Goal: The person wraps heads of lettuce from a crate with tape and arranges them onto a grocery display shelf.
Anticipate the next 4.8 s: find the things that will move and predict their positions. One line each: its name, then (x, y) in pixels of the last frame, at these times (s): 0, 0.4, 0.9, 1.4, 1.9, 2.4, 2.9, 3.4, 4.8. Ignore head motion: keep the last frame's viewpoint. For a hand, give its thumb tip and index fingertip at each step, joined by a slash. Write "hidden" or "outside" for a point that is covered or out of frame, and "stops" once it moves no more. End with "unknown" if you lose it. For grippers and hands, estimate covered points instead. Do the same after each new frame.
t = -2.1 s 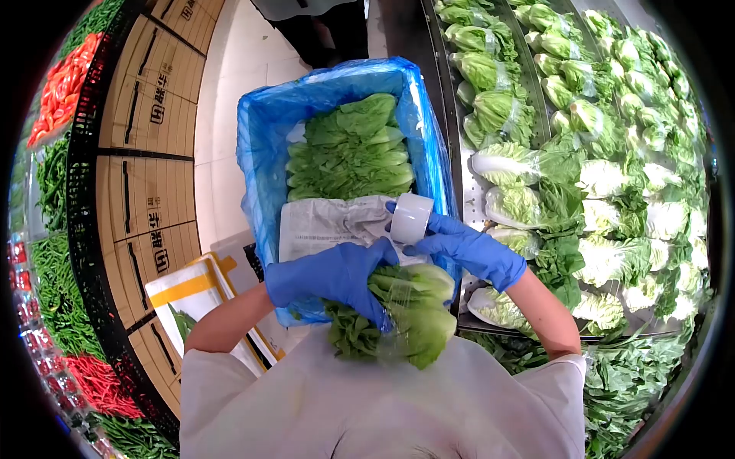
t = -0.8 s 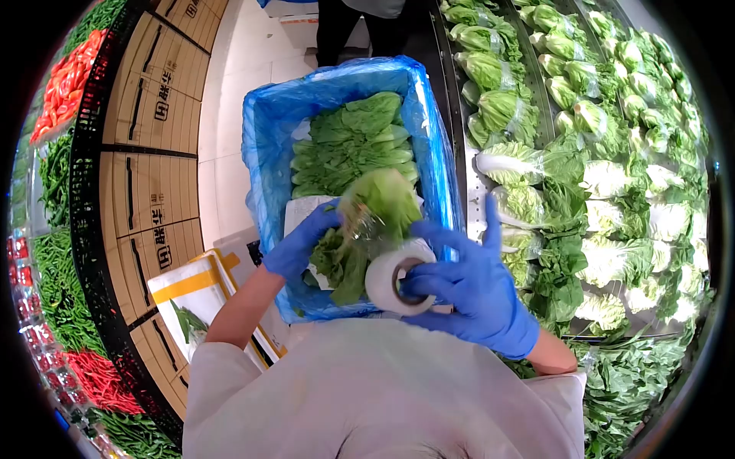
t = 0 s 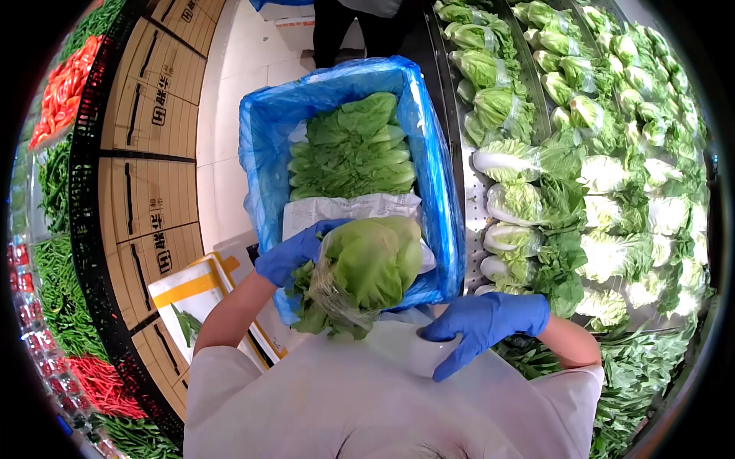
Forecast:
bundle of green lettuce heads: (356, 275) (371, 278) (412, 315) (405, 298) (376, 225) (373, 222) (372, 242) (392, 277) (383, 215)
roll of clear tape: (430, 351) (434, 290) (415, 241) (412, 215) (389, 263) (412, 263) (439, 294) hidden (447, 236)
left hand: (339, 232)/(360, 221) (350, 243)/(366, 229) (399, 321)/(413, 269) (402, 297)/(406, 244) (373, 223)/(385, 213) (348, 203)/(365, 193) (346, 216)/(367, 205) (375, 271)/(404, 225) (361, 205)/(372, 190)
right hand: (438, 370)/(429, 344) (443, 311)/(440, 285) (422, 280)/(414, 265) (415, 230)/(397, 222) (395, 301)/(397, 268) (421, 299)/(426, 259) (447, 328)/(441, 287) (449, 294)/(453, 267) (432, 274)/(439, 223)

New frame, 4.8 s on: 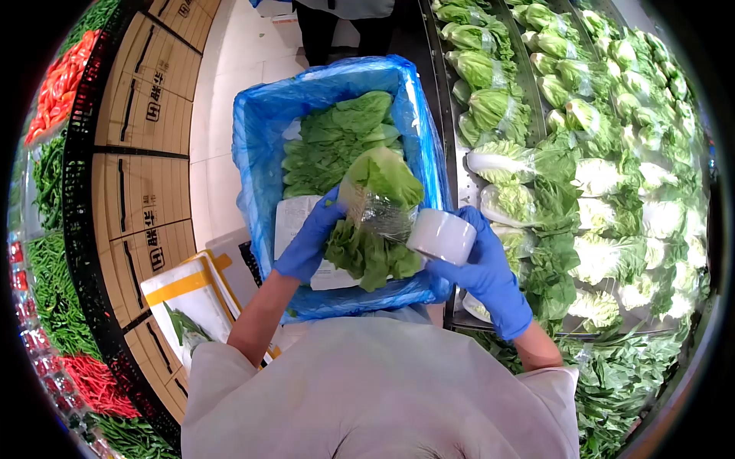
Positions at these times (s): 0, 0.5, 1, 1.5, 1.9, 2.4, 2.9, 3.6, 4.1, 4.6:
bundle of green lettuce heads: (377, 216) (376, 234) (380, 245) (376, 257) (363, 228) (363, 213) (349, 246) (343, 271) (344, 251) (337, 292)
roll of clear tape: (441, 238) (423, 273) (454, 240) (466, 218) (431, 195) (443, 185) (461, 212) (461, 208) (436, 182) (421, 171)
left hand: (355, 205)/(366, 189) (366, 263)/(377, 175) (359, 212)/(365, 186) (335, 224)/(360, 219) (326, 206)/(347, 198) (332, 194)/(353, 190) (326, 230)/(345, 227) (309, 243)/(326, 238) (320, 238)/(336, 232) (335, 230)/(351, 224)
right hand: (425, 275)/(433, 225) (416, 301)/(418, 253) (456, 250)/(463, 195) (454, 217)/(454, 186) (428, 199)/(437, 171) (441, 187)/(440, 165) (453, 201)/(459, 167) (444, 196)/(445, 160) (427, 176)/(450, 129) (423, 169)/(430, 147)

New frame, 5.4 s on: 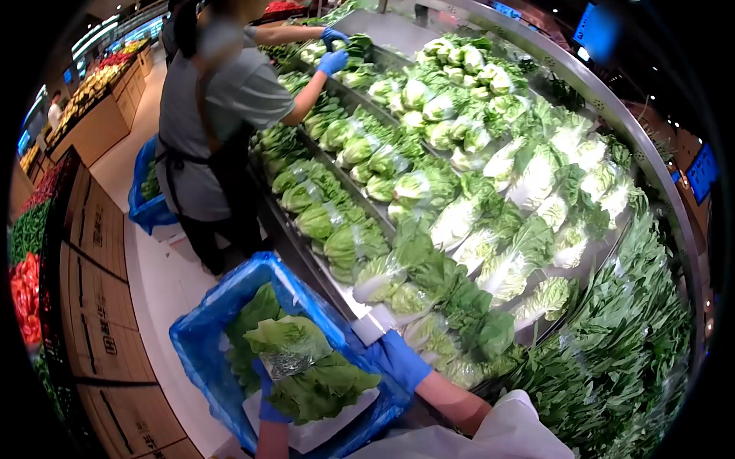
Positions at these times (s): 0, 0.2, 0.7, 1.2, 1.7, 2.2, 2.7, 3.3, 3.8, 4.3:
bundle of green lettuce heads: (304, 365) (330, 308) (426, 260) (443, 240) (478, 139) (530, 78) (550, 88) (548, 98) (548, 99) hidden
roll of clear tape: (373, 325) (422, 330) (458, 319) (458, 304) (470, 282) (482, 236) (485, 231) (479, 237) (493, 227) (495, 270)
crumpled sheet of printed paper: (316, 427) (316, 427) (316, 427) (316, 427) hidden hidden hidden hidden hidden (318, 394)
left hand: (267, 355)/(277, 344) (318, 313)/(300, 264) (414, 315)/(455, 313) (422, 256)/(415, 250) (444, 173)/(413, 126) (518, 93)/(495, 52) (550, 105)/(536, 67) (537, 105)/(534, 85) (497, 103)/(499, 97) (306, 379)/(308, 371)
right hand: (364, 323)/(348, 328) (422, 325)/(407, 325) (421, 324)/(425, 296) (437, 297)/(436, 270) (455, 270)/(449, 264) (472, 221)/(465, 220) (524, 199)/(522, 198) (554, 188)/(553, 189) (493, 210)/(485, 203) (508, 283)/(478, 249)

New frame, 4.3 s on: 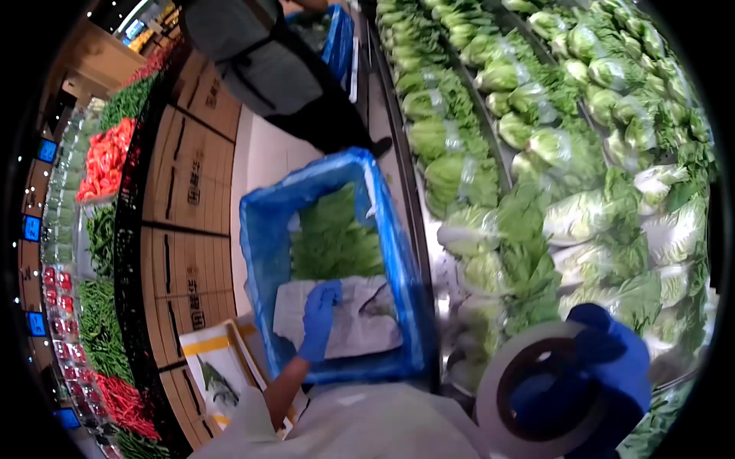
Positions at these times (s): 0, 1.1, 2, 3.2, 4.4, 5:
roll of clear tape: (546, 396) (343, 335) (355, 340) (359, 323) (308, 323) (327, 355)
crumpled sheet of printed paper: (341, 316) (343, 337) (343, 340) (333, 334) (339, 342) (347, 343)
left hand: (334, 298)/(341, 291) (320, 343)/(326, 329) (309, 303)/(315, 291) (331, 248)/(328, 236) (315, 348)/(309, 336) (309, 326)/(299, 301)
right hand: (538, 429)/(558, 338) (348, 334)/(343, 324) (357, 341)/(351, 327) (358, 315)/(353, 311) (302, 327)/(298, 316) (332, 354)/(316, 342)

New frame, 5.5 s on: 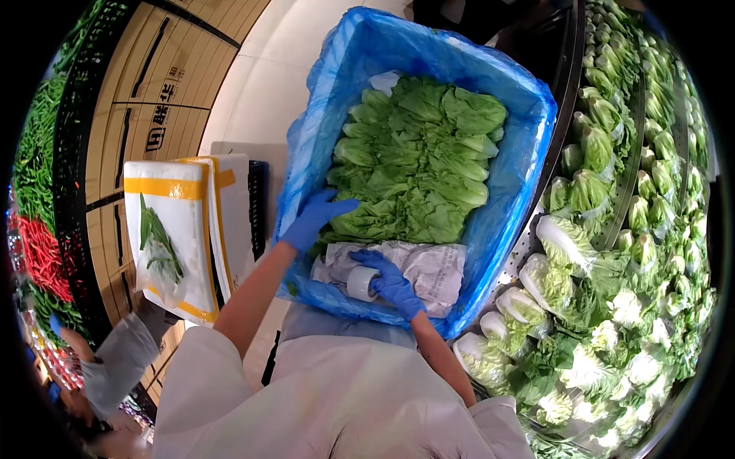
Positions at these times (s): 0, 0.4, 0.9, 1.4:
roll of clear tape: (363, 283) (364, 287) (397, 299) (436, 289)
crumpled sheet of printed paper: (393, 275) (398, 276) (412, 273) (396, 274)
single green lettuce head: (362, 213) (364, 212) (388, 210) (439, 178)
left hand: (354, 211)/(342, 192) (357, 213)/(333, 190) (399, 241)/(400, 183) (436, 176)/(441, 158)
right hand: (371, 281)/(355, 258) (372, 284)/(358, 263) (392, 302)/(387, 281) (436, 278)/(428, 271)

